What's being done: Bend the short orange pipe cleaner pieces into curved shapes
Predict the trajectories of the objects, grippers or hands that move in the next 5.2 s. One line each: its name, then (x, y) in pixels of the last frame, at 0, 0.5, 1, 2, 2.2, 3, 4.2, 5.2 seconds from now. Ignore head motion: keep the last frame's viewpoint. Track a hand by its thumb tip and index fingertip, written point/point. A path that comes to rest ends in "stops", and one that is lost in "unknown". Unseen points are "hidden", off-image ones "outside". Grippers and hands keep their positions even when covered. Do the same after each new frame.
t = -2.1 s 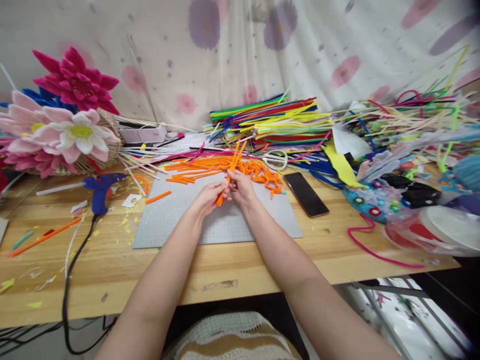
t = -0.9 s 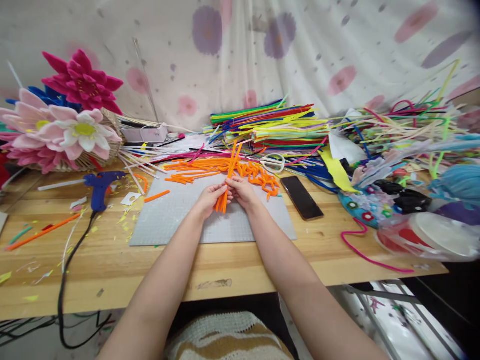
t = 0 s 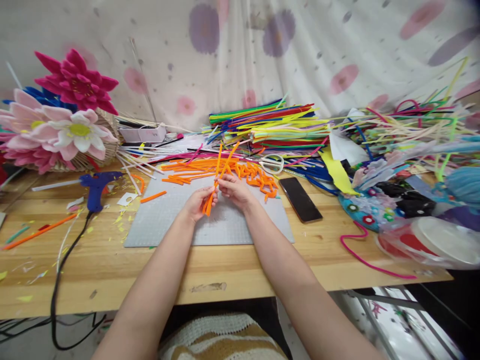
bunch of orange pipe cleaners: (215, 187) (210, 187) (206, 186) (213, 187) (214, 188) (211, 180) (214, 197) (218, 192)
left hand: (215, 189)/(216, 191) (209, 184)/(211, 190) (206, 183)/(208, 186) (214, 186)/(213, 189) (216, 187)/(217, 188) (212, 183)/(212, 183) (193, 175)/(194, 170) (219, 192)/(216, 199)
right hand: (218, 182)/(219, 182) (210, 185)/(213, 186) (206, 180)/(209, 181) (216, 182)/(217, 180) (215, 183)/(218, 184) (212, 174)/(216, 180) (212, 193)/(213, 194) (212, 185)/(211, 188)

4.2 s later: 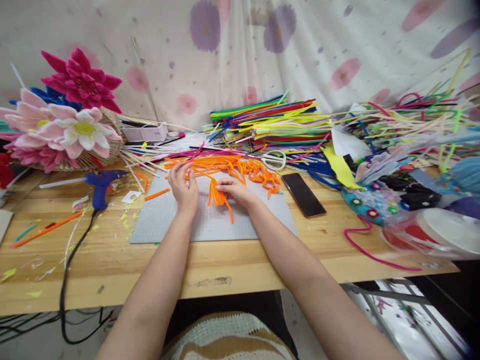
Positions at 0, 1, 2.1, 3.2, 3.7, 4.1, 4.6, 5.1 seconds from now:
left hand: (196, 171)/(198, 166) (222, 188)/(220, 195) (220, 186)/(216, 189) (211, 175)/(214, 181) (212, 178)/(213, 178) (212, 179)/(211, 180) (213, 177)/(215, 176) (213, 177)/(210, 184)

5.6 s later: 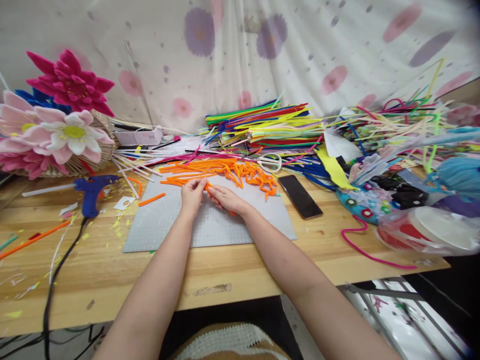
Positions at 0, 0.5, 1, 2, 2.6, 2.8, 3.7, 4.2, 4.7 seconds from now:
bunch of orange pipe cleaners: (214, 191) (213, 189) (214, 178) (215, 183) (220, 184) (220, 182) (220, 186) (224, 182) (223, 180)
left hand: (205, 178)/(206, 183) (207, 179)/(206, 186) (215, 179)/(216, 185) (218, 180)/(219, 184) (220, 186)/(222, 186) (223, 185)/(223, 188) (224, 191)/(222, 194) (222, 193)/(221, 190) (216, 184)/(216, 182)
right hand: (207, 187)/(209, 197) (207, 188)/(210, 196) (211, 184)/(215, 192) (215, 178)/(217, 185) (215, 179)/(219, 185) (216, 175)/(227, 186) (219, 189)/(220, 189) (221, 183)/(228, 185) (221, 181)/(225, 179)

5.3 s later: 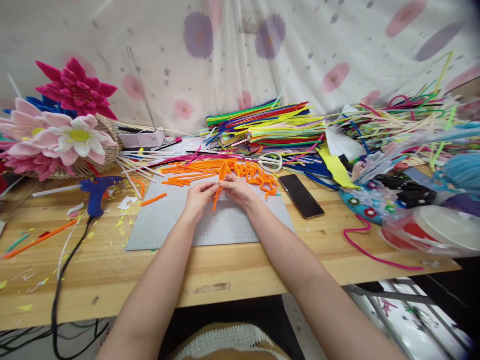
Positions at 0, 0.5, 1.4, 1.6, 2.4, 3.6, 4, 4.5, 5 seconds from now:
bunch of orange pipe cleaners: (221, 180) (220, 184) (207, 180) (209, 180) (212, 178) (222, 180) (223, 187) (222, 185) (224, 179)
left hand: (221, 186)/(221, 184) (222, 191)/(222, 189) (210, 184)/(209, 183) (213, 182)/(211, 181) (217, 182)/(214, 182) (220, 189)/(212, 175) (225, 195)/(222, 181) (223, 191)/(220, 183) (219, 185)/(220, 182)

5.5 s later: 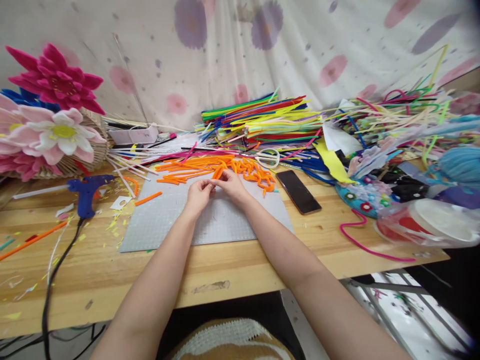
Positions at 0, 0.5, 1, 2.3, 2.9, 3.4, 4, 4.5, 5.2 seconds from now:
left hand: (217, 183)/(216, 184) (212, 179)/(211, 181) (224, 192)/(221, 186) (218, 182)/(218, 185) (217, 186)/(219, 182) (219, 182)/(217, 179) (222, 188)/(223, 188) (224, 183)/(221, 186) (212, 181)/(213, 184)
right hand: (209, 180)/(214, 180) (209, 181)/(213, 189) (215, 181)/(216, 180) (215, 178)/(215, 179) (216, 178)/(220, 179) (216, 175)/(226, 179) (217, 180)/(220, 181) (217, 179)/(221, 180) (213, 178)/(216, 178)

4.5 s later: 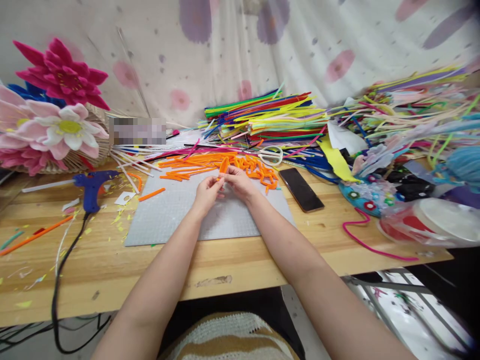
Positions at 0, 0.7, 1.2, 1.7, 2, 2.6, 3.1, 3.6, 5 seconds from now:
bunch of orange pipe cleaners: (223, 170) (217, 174) (220, 173) (222, 179) (224, 181) (220, 177) stops
left hand: (227, 180)/(223, 183) (215, 178)/(216, 180) (214, 180)/(214, 182) (219, 187)/(222, 186) (223, 187)/(225, 187) (221, 183)/(221, 183) stops

